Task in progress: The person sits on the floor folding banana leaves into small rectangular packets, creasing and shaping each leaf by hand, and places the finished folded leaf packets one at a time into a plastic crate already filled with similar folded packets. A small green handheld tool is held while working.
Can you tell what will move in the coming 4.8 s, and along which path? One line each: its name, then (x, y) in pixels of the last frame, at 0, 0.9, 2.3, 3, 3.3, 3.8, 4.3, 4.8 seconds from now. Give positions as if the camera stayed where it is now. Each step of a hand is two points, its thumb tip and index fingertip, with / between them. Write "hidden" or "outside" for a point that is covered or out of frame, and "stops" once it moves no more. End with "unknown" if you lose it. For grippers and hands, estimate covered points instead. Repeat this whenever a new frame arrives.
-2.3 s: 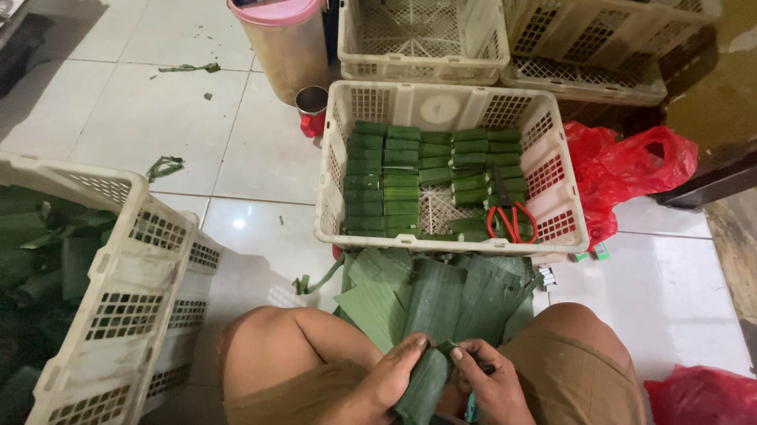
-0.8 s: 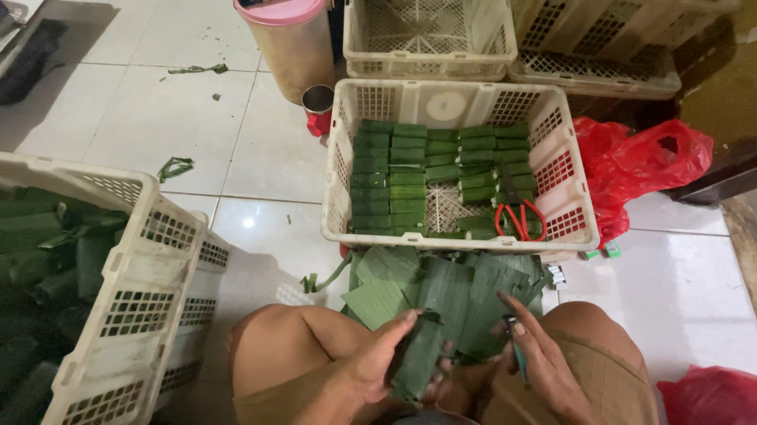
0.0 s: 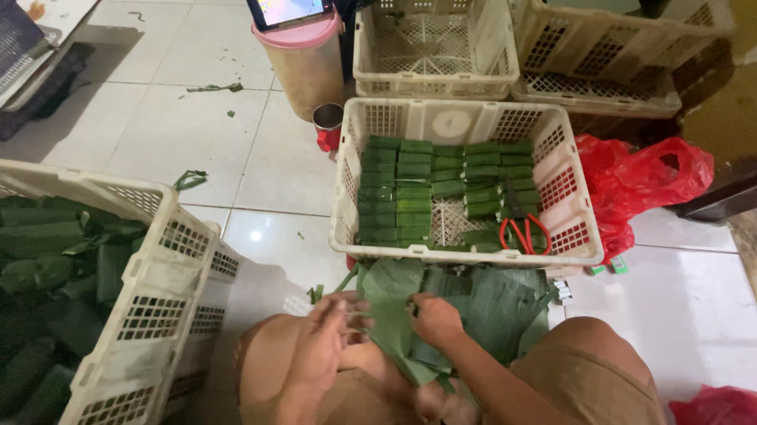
small green stapler: (413, 308) (474, 306) hidden hidden (492, 292) (485, 337) (483, 355) (481, 373)
light green banana leaf piece: (396, 321) (426, 327) (429, 299) (432, 299) (434, 314) (437, 326) (441, 340) (442, 347)
small filled leaf roll: (481, 237) (481, 237) (479, 246) (470, 223) (450, 291) (444, 339) (445, 357) hidden
left hand: (340, 304)/(355, 298) (401, 310)/(410, 292) (432, 320)/(441, 318) (440, 323)/(436, 321) (430, 311)/(438, 316) (433, 317)/(436, 310) (437, 337)/(446, 323) (431, 340)/(440, 337)
right hand: (410, 314)/(411, 301) (449, 309)/(456, 286) (482, 242)/(474, 238) (472, 237)/(474, 213) (474, 314)/(463, 282) (465, 344)/(466, 318) (472, 364)/(483, 357) (460, 379)/(449, 358)

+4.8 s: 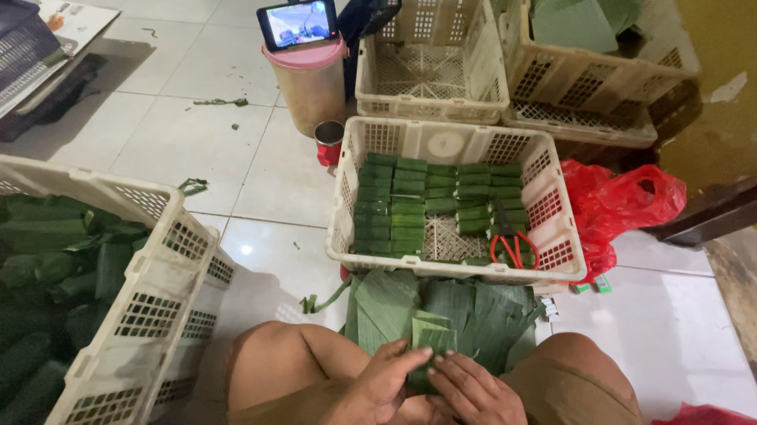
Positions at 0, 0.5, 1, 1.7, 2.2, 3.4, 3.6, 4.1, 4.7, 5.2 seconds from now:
small green stapler: (470, 388) (468, 406) (467, 399) (544, 385) (537, 380) (462, 372) (451, 379) (457, 380) (463, 393) (469, 414)
light green banana leaf piece: (432, 351) (428, 381) (435, 400) (519, 337) (509, 336) hidden hidden hidden hidden hidden
dark green banana leaf sheet: (451, 305) (451, 305) (451, 305) (475, 316) (439, 325) (427, 332) (424, 331) (429, 344) (425, 369) (419, 379)
left hand: (421, 353)/(430, 350) (419, 379)/(429, 375) (439, 400)/(426, 391) (480, 341)/(470, 332) (426, 326)/(422, 327) (426, 356)/(426, 335) (425, 360)/(423, 325) (420, 362)/(422, 334) (423, 340)/(425, 339) (423, 359)/(422, 355)
right hand: (449, 392)/(438, 369) (447, 396)/(446, 375) (451, 412)/(441, 392) (532, 348)/(531, 334) (521, 345)/(519, 331) (445, 367)/(440, 342) (425, 380)/(431, 338) (438, 377)/(440, 355) (434, 351)/(432, 347) (449, 363)/(444, 358)

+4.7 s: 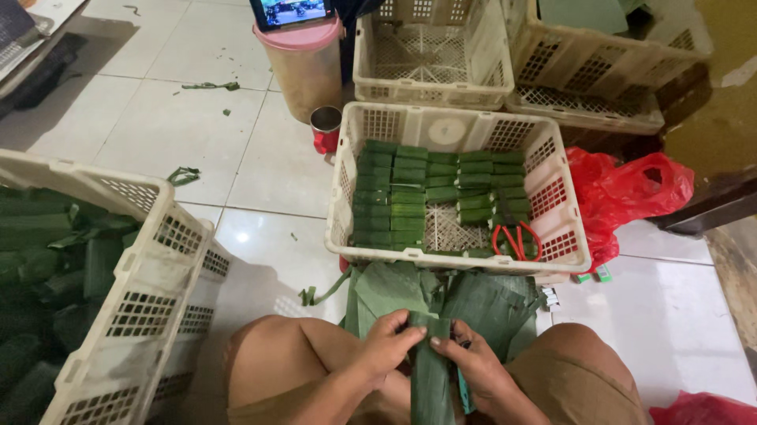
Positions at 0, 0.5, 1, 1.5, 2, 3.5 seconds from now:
small green stapler: (464, 384) (469, 403) (481, 366) (477, 372) (477, 362) hidden
dark green banana leaf sheet: (431, 368) (428, 385) (435, 384) (437, 393) (436, 392) (410, 408)
left hand: (424, 331)/(426, 330) (424, 351)/(422, 346) (418, 341)/(426, 338) (431, 351)/(432, 349) (437, 344)/(434, 351) (429, 370)/(428, 376)
right hand: (435, 342)/(433, 337) (449, 352)/(445, 347) (452, 358)/(454, 353) (451, 364)/(453, 353) (452, 351)/(457, 347) (436, 409)/(451, 388)

